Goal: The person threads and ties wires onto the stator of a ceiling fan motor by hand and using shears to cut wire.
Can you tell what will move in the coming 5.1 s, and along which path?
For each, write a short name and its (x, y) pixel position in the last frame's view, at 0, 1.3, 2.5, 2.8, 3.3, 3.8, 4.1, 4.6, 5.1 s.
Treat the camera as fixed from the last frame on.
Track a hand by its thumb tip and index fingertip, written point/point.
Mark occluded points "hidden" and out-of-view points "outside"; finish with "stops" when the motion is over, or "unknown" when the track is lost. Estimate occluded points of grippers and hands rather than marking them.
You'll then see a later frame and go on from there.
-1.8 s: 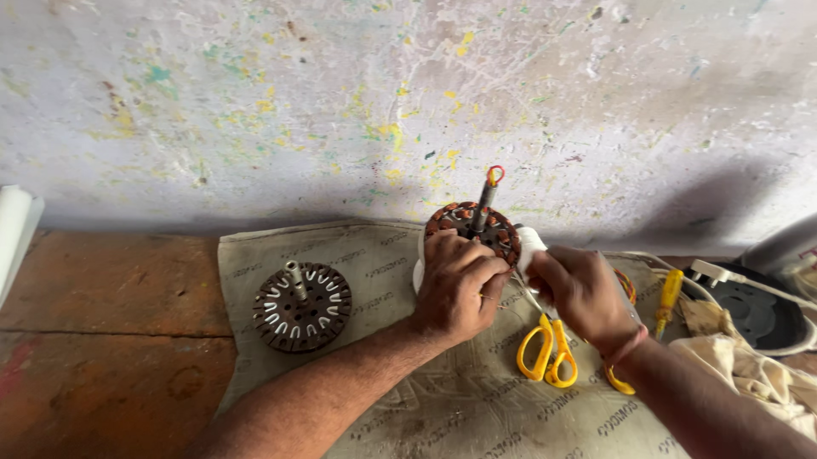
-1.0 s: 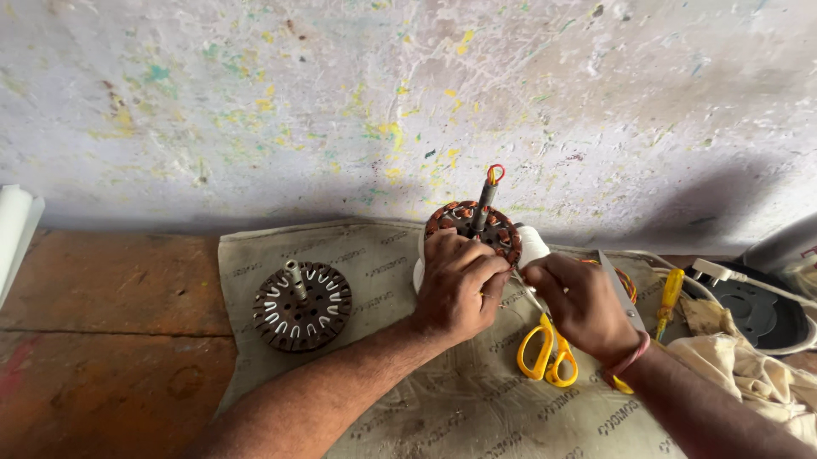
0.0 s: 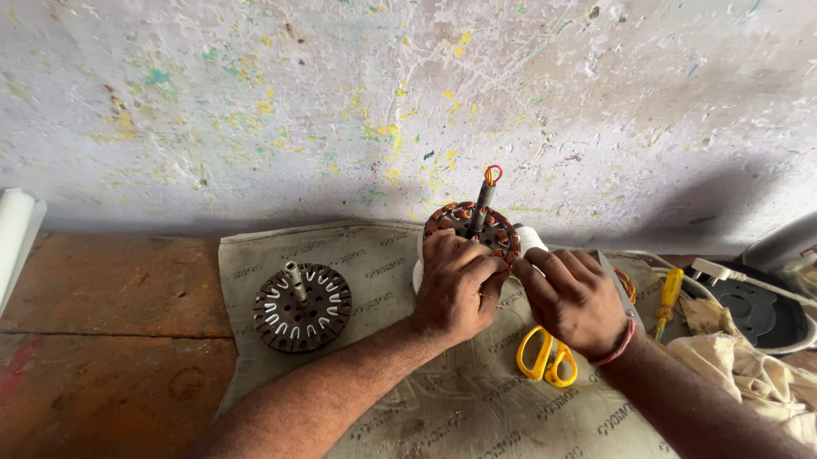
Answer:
left hand: (497, 279)/(501, 266) (504, 274)/(502, 269) (476, 291)/(472, 236) (455, 246)/(459, 233) (445, 238)/(454, 230) (444, 240)/(452, 231) (445, 241)/(454, 232) (446, 243)/(456, 234) (467, 262)/(464, 253)
right hand: (532, 281)/(520, 261) (535, 265)/(538, 278) (506, 249)/(516, 261) (496, 267)/(515, 230) (482, 291)/(476, 245) (485, 245)/(488, 234) (485, 245)/(484, 237) (483, 247)/(488, 241) (484, 240)/(496, 244)

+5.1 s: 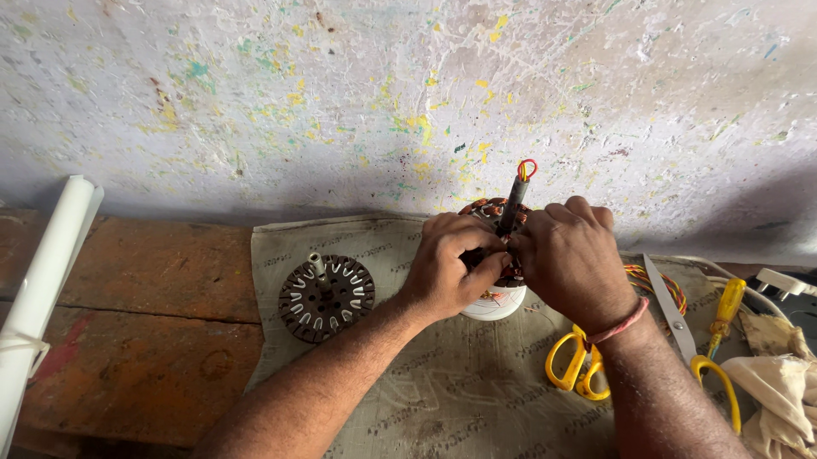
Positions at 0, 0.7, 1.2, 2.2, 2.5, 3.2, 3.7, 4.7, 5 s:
left hand: (503, 261)/(499, 251) (517, 244)/(509, 238) (509, 235)/(506, 229) (502, 230)/(498, 226) (500, 271)/(492, 256) (481, 247)/(480, 241) (482, 244)/(497, 239) (514, 244)/(501, 238) (514, 258)/(501, 256)
right hand: (522, 239)/(534, 243) (529, 236)/(531, 241) (526, 234)/(522, 240) (525, 243)/(526, 233) (650, 159)/(623, 171) (553, 210)/(558, 203) (526, 252)/(530, 222) (530, 243)/(527, 223) (535, 242)/(527, 225)

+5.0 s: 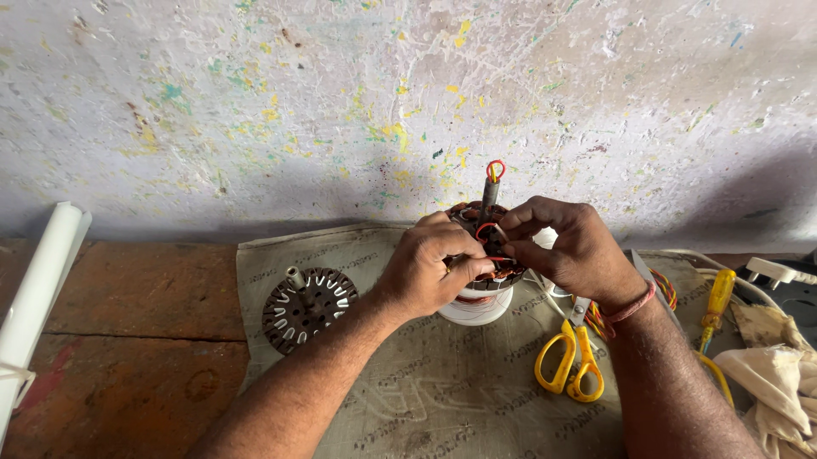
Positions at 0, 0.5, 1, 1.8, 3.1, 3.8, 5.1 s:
left hand: (489, 266)/(476, 265) (489, 258)/(477, 255) (487, 250)/(478, 251) (487, 264)/(468, 263) (514, 225)/(508, 226) (507, 226)/(502, 223) (478, 212)/(481, 217)
right hand: (510, 249)/(501, 232) (520, 246)/(500, 240) (507, 248)/(498, 235) (547, 203)/(547, 196) (538, 293)/(541, 270) (557, 249)/(551, 251) (549, 270)/(533, 243)

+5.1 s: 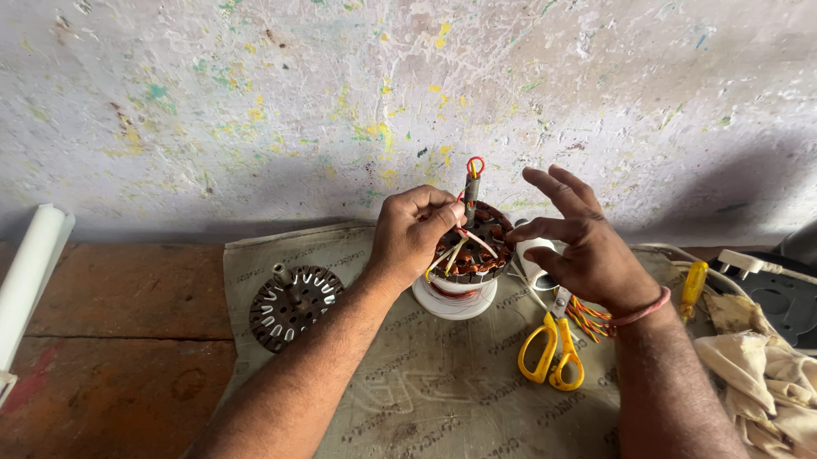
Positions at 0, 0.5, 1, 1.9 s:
left hand: (457, 208)/(460, 213) (461, 210)/(462, 213) (479, 235)/(475, 234) (510, 254)/(503, 250)
right hand: (525, 263)/(510, 238) (512, 246)/(511, 234) (622, 155)/(620, 158) (534, 269)/(533, 260)

